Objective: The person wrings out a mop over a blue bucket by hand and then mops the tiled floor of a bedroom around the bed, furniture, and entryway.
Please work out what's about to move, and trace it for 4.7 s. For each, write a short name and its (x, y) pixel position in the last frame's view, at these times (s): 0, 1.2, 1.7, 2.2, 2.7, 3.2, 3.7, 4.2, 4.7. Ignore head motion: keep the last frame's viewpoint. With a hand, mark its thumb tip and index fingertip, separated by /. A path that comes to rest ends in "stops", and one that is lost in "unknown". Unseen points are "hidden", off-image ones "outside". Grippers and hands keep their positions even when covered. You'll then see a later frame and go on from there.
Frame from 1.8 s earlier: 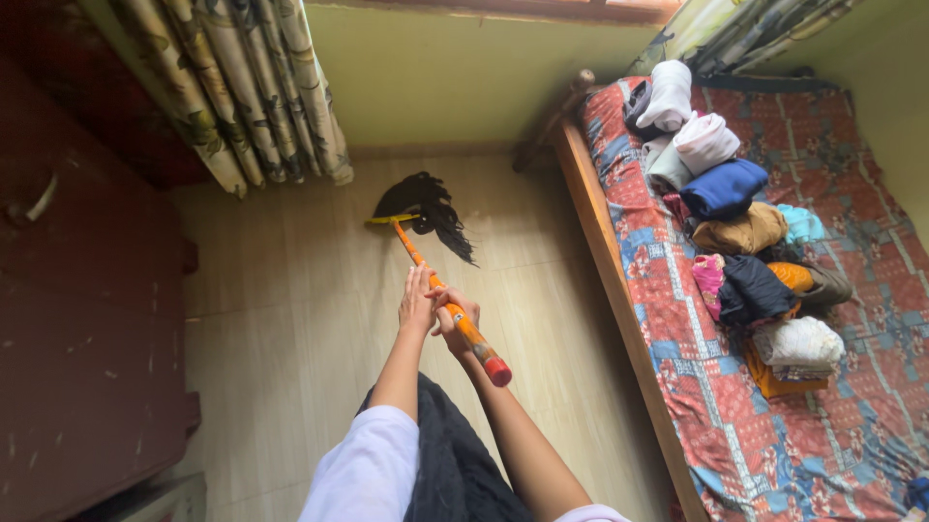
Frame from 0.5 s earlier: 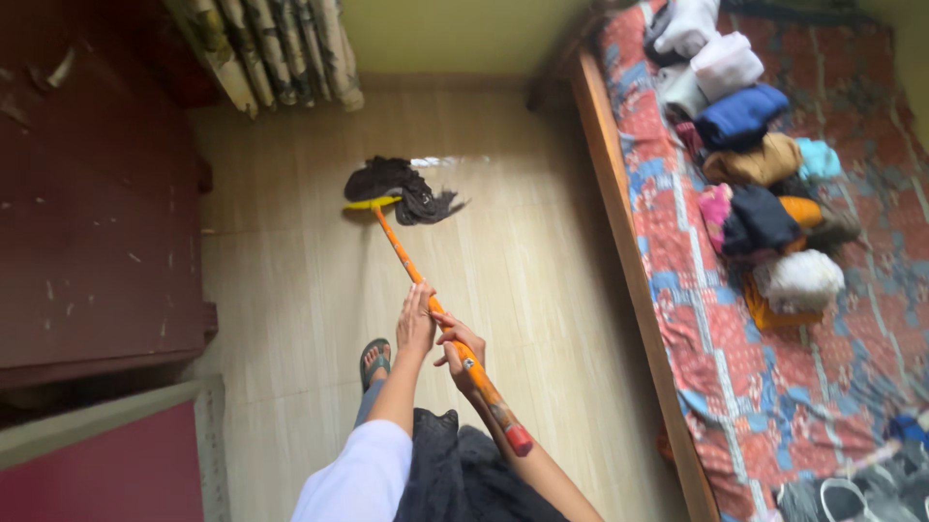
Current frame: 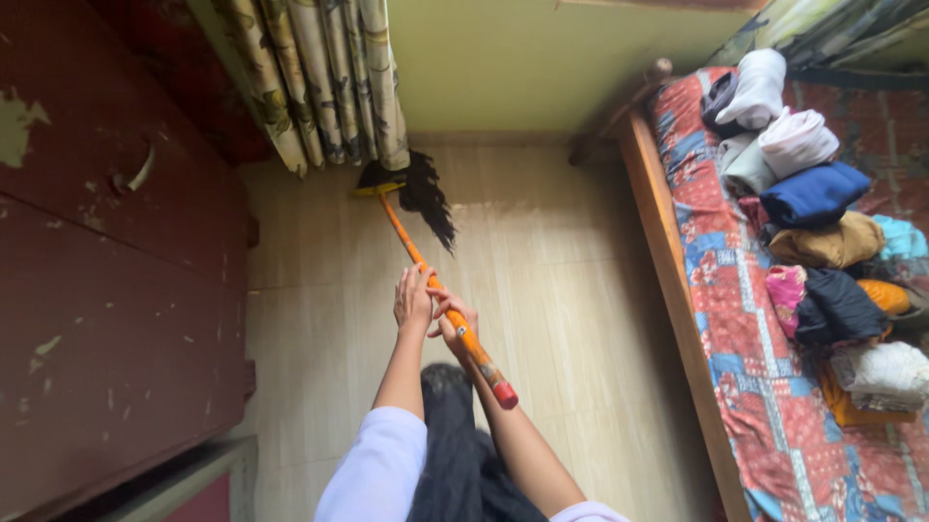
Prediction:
string mop with orange handle: (417, 258) (396, 359) (329, 324) (365, 378) (370, 379) (383, 405) (540, 419) (650, 474) outside
left hand: (432, 286)/(432, 274) (427, 391)/(430, 386) (356, 348)/(355, 342) (403, 397)/(404, 394) (409, 385)/(392, 363) (427, 392)/(378, 370) (546, 417)/(536, 377) (615, 502)/(623, 459) outside/(649, 511)
right hand: (441, 316)/(436, 318) (447, 446)/(435, 445) (368, 391)/(355, 388) (430, 465)/(421, 463) (438, 459)/(423, 445) (461, 475)/(455, 467) outside outside outside

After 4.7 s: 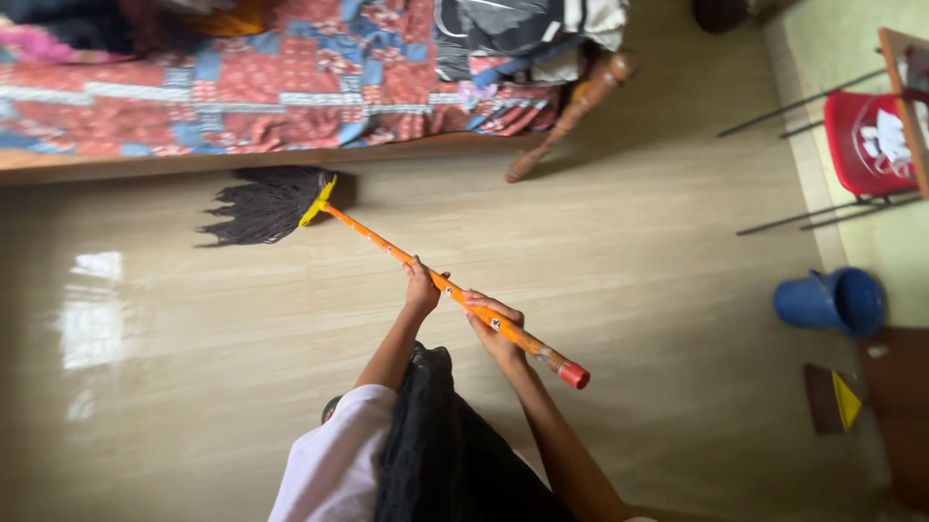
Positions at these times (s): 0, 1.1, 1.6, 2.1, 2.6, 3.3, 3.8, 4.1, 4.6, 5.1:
string mop with orange handle: (405, 258) (390, 254) (278, 313) (380, 282) (444, 291) (238, 400) (232, 427) (325, 351) (430, 348) (295, 417)
left hand: (445, 274)/(411, 248) (444, 285)/(435, 275) (331, 317)/(304, 301) (420, 294)/(400, 272) (481, 314)/(476, 306) (307, 381)/(292, 376) (304, 388)/(265, 396) (387, 339)/(351, 333) (478, 358)/(470, 346) (361, 405)/(350, 401)
right hand: (468, 311)/(469, 304) (482, 300)/(476, 299) (345, 351)/(339, 348) (428, 339)/(426, 334) (517, 333)/(505, 332) (343, 375)/(332, 381) (307, 411)/(300, 412) (399, 381)/(393, 377) (513, 377)/(507, 371) (399, 406)/(392, 404)

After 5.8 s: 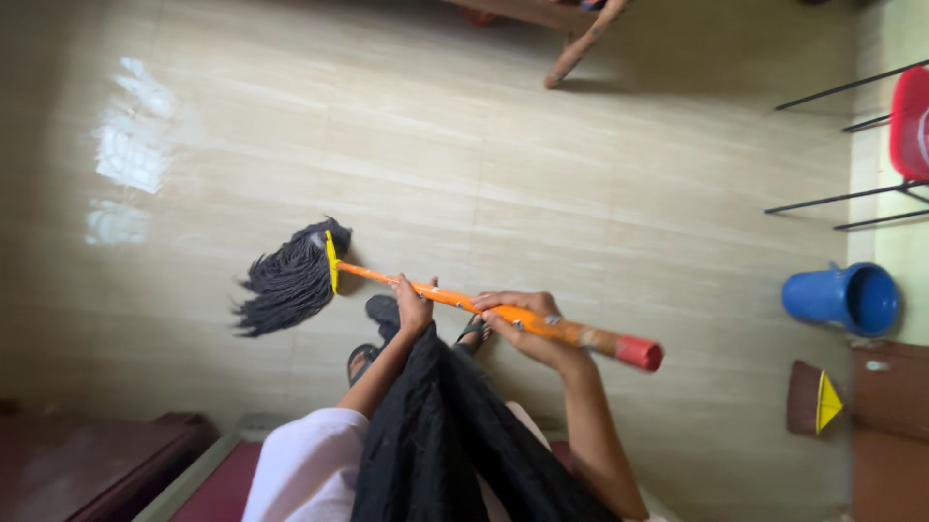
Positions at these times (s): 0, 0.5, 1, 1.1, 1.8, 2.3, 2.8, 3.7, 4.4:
string mop with orange handle: (390, 280) (439, 203) (512, 155) (539, 153) (548, 158) (377, 192) (403, 191) (557, 213) (403, 202)
left hand: (439, 278)/(398, 272) (460, 209)/(447, 190) (526, 196)/(524, 172) (550, 195)/(550, 175) (552, 208)/(555, 205) (407, 222)/(400, 223) (441, 217)/(425, 198) (570, 266)/(568, 257) (428, 232)/(423, 230)
right hand: (485, 314)/(476, 306) (568, 249)/(556, 242) (618, 222)/(615, 212) (637, 224)/(635, 212) (655, 211)/(646, 208) (469, 202)/(462, 206) (495, 211)/(487, 208) (664, 279)/(653, 274) (511, 220)/(501, 222)

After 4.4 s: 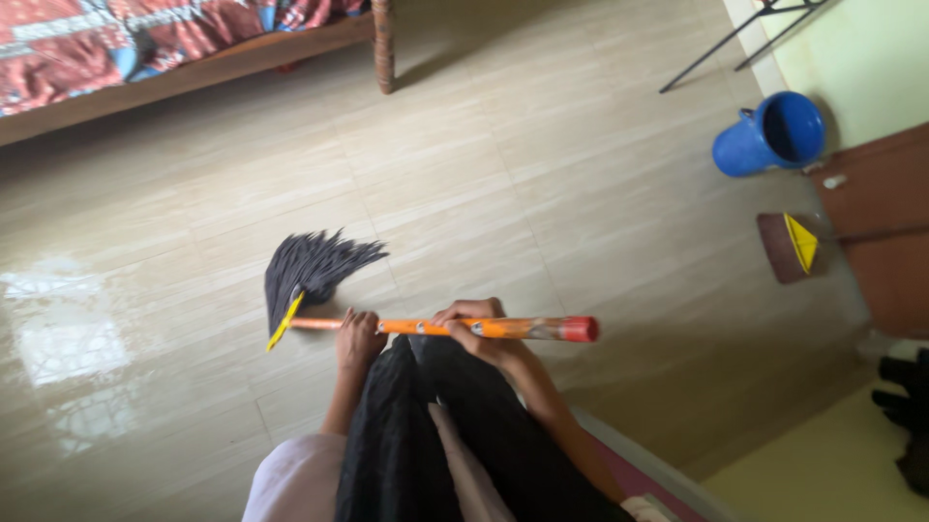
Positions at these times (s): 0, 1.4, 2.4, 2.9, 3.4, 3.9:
string mop with orange handle: (338, 323) (579, 269) (408, 400) (479, 388) (532, 300) (639, 190)
left hand: (381, 325)/(374, 325) (613, 275)/(602, 271) (430, 384)/(418, 378) (483, 370)/(470, 373) (531, 278)/(512, 283) (643, 192)/(613, 183)
right hand: (450, 318)/(442, 321) (767, 231)/(751, 238) (516, 368)/(509, 371) (579, 343)/(577, 350) (653, 257)/(648, 262) (801, 181)/(788, 184)

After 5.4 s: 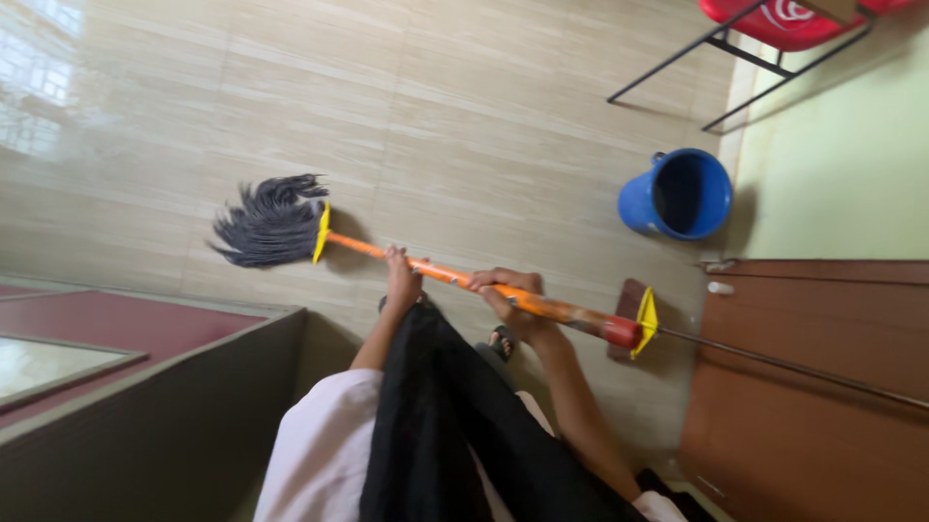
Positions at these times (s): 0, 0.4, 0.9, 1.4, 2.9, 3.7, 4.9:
string mop with orange handle: (383, 254) (534, 232) (588, 197) outside outside outside outside
left hand: (427, 261)/(404, 239) (556, 252)/(552, 232) (605, 215)/(606, 203) outside outside outside outside
right hand: (480, 287)/(472, 289) (655, 284)/(643, 278) (740, 193)/(721, 194) outside outside outside outside

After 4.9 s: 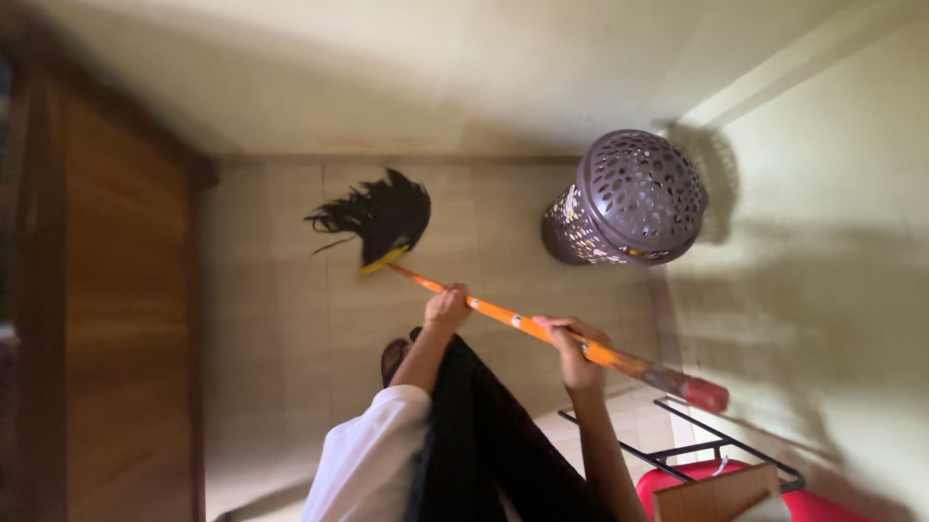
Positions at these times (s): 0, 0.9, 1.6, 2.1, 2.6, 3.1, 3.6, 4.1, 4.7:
string mop with orange handle: (437, 287) (338, 353) (484, 253) (453, 282) (361, 319) (449, 298) (606, 332) (593, 341) (463, 308)
left hand: (471, 300)/(465, 296) (386, 341)/(365, 328) (504, 281)/(500, 264) (478, 313)/(476, 310) (391, 335)/(384, 335) (467, 319)/(443, 297) (586, 374)/(581, 357) (554, 376)/(563, 369) (456, 350)/(458, 340)
right hand: (556, 325)/(545, 326) (421, 344)/(414, 344) (559, 318)/(557, 308) (560, 324)/(553, 324) (462, 335)/(456, 336) (538, 348)/(533, 345) (665, 405)/(660, 400) (649, 403)/(643, 402) (549, 407)/(540, 399)

